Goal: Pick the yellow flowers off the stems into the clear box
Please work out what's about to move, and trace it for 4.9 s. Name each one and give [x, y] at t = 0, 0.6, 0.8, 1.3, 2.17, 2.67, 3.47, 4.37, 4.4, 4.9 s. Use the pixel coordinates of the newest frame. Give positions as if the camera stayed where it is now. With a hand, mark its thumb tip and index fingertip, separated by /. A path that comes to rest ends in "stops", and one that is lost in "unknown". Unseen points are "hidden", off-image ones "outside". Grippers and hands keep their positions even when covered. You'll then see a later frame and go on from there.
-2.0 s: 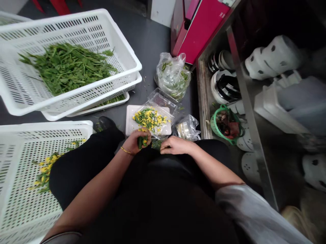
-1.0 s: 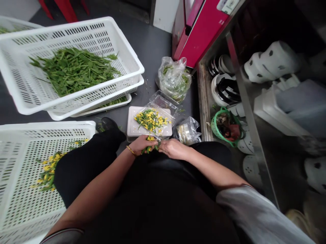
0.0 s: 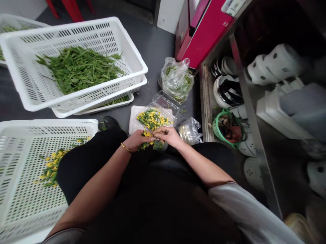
bunch of yellow flowers with green stems: [147, 140] [134, 132] [130, 128] [145, 134] [65, 138] [53, 170] hidden hidden hidden hidden
left hand: [156, 141]/[154, 140] [140, 131]/[141, 132] [137, 124]/[136, 125] [154, 130]/[150, 130] [81, 129]/[76, 127] [53, 151]/[50, 147] [143, 123]/[144, 124] [142, 122]/[144, 121] [143, 122]/[144, 122] [154, 127]/[153, 124]
right hand: [154, 136]/[154, 135] [159, 131]/[157, 130] [149, 124]/[151, 125] [158, 131]/[160, 132] [165, 146]/[171, 146] [155, 127]/[157, 127] [165, 123]/[163, 122] [157, 122]/[155, 119] [157, 122]/[155, 119] [161, 121]/[160, 122]

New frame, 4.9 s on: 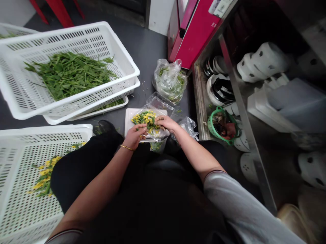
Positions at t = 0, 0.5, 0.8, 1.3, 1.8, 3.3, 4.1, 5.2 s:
bunch of yellow flowers with green stems: [142, 133] [140, 132] [142, 141] [126, 127] [131, 130] [136, 129] [134, 133] [136, 132]
left hand: [148, 129]/[147, 125] [145, 124]/[144, 125] [142, 131]/[143, 134] [133, 122]/[132, 123] [137, 123]/[136, 124] [135, 120]/[140, 123] [137, 123]/[140, 126] [142, 126]/[141, 127]
right hand: [155, 123]/[154, 123] [152, 127]/[153, 127] [148, 152]/[149, 153] [149, 128]/[146, 127] [149, 128]/[149, 127] [148, 120]/[148, 120] [156, 126]/[157, 125] [157, 120]/[156, 120]

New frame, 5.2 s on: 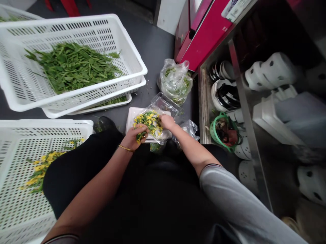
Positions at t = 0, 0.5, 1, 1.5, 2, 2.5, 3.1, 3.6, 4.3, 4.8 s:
bunch of yellow flowers with green stems: [141, 134] [144, 140] [136, 138] [137, 133] [145, 136] [138, 133] [149, 144] [147, 144] [139, 132] [142, 138]
left hand: [147, 129]/[146, 129] [153, 134]/[151, 134] [142, 130]/[142, 132] [144, 128]/[143, 127] [154, 134]/[149, 131] [140, 126]/[143, 125] [159, 143]/[154, 143] [156, 144]/[152, 144] [144, 127]/[147, 126] [151, 130]/[150, 131]
right hand: [160, 122]/[160, 122] [154, 137]/[156, 139] [152, 144]/[153, 142] [162, 127]/[159, 126] [153, 134]/[155, 133] [156, 126]/[156, 125] [157, 140]/[159, 142] [158, 143]/[156, 148] [165, 122]/[164, 121] [163, 121]/[165, 122]

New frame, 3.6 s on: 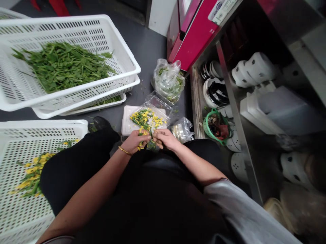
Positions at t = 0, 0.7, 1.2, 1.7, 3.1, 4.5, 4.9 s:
bunch of yellow flowers with green stems: [143, 138] [134, 127] [137, 133] [142, 138] [141, 132] [134, 126] [136, 130]
left hand: [151, 137]/[147, 138] [139, 122]/[141, 121] [146, 125]/[145, 127] [153, 135]/[147, 136] [150, 129]/[147, 130] [141, 122]/[141, 122] [144, 124]/[143, 125]
right hand: [153, 137]/[152, 142] [159, 118]/[158, 117] [157, 117]/[159, 118] [150, 138]/[153, 142] [151, 133]/[151, 132] [154, 122]/[156, 121] [154, 122]/[156, 122]

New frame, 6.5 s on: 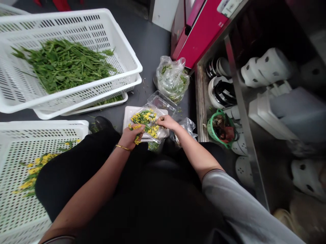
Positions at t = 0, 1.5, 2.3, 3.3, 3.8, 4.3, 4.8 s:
bunch of yellow flowers with green stems: [137, 134] [135, 132] [130, 133] [140, 134] hidden hidden hidden
left hand: [146, 127]/[145, 126] [143, 126]/[141, 125] [134, 126]/[133, 127] [151, 129]/[148, 127] unknown
right hand: [155, 124]/[158, 126] [155, 126]/[154, 126] [148, 131]/[150, 130] [150, 134]/[149, 132] [149, 128]/[150, 126] [155, 124]/[155, 125] [152, 122]/[154, 123]

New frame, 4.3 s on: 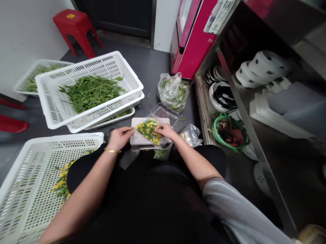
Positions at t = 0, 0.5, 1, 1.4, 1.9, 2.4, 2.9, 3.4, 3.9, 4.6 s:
bunch of yellow flowers with green stems: hidden [150, 129] [149, 129] [153, 129] [145, 131] [147, 131] [142, 129] [147, 134] [148, 133] [142, 130]
left hand: [129, 128]/[130, 126] [153, 132]/[151, 135] [153, 131]/[155, 129] [156, 134]/[158, 122] [149, 127]/[148, 126] [151, 127]/[150, 128] [142, 122]/[145, 125] [153, 130]/[151, 131] [153, 126]/[151, 129] [146, 122]/[149, 124]
right hand: [156, 131]/[156, 131] [152, 128]/[154, 129] [157, 125]/[157, 126] [153, 127]/[156, 132] [154, 138]/[155, 136] [156, 129]/[156, 129] [158, 135]/[159, 133] [155, 134]/[156, 133] [152, 129]/[156, 132] unknown

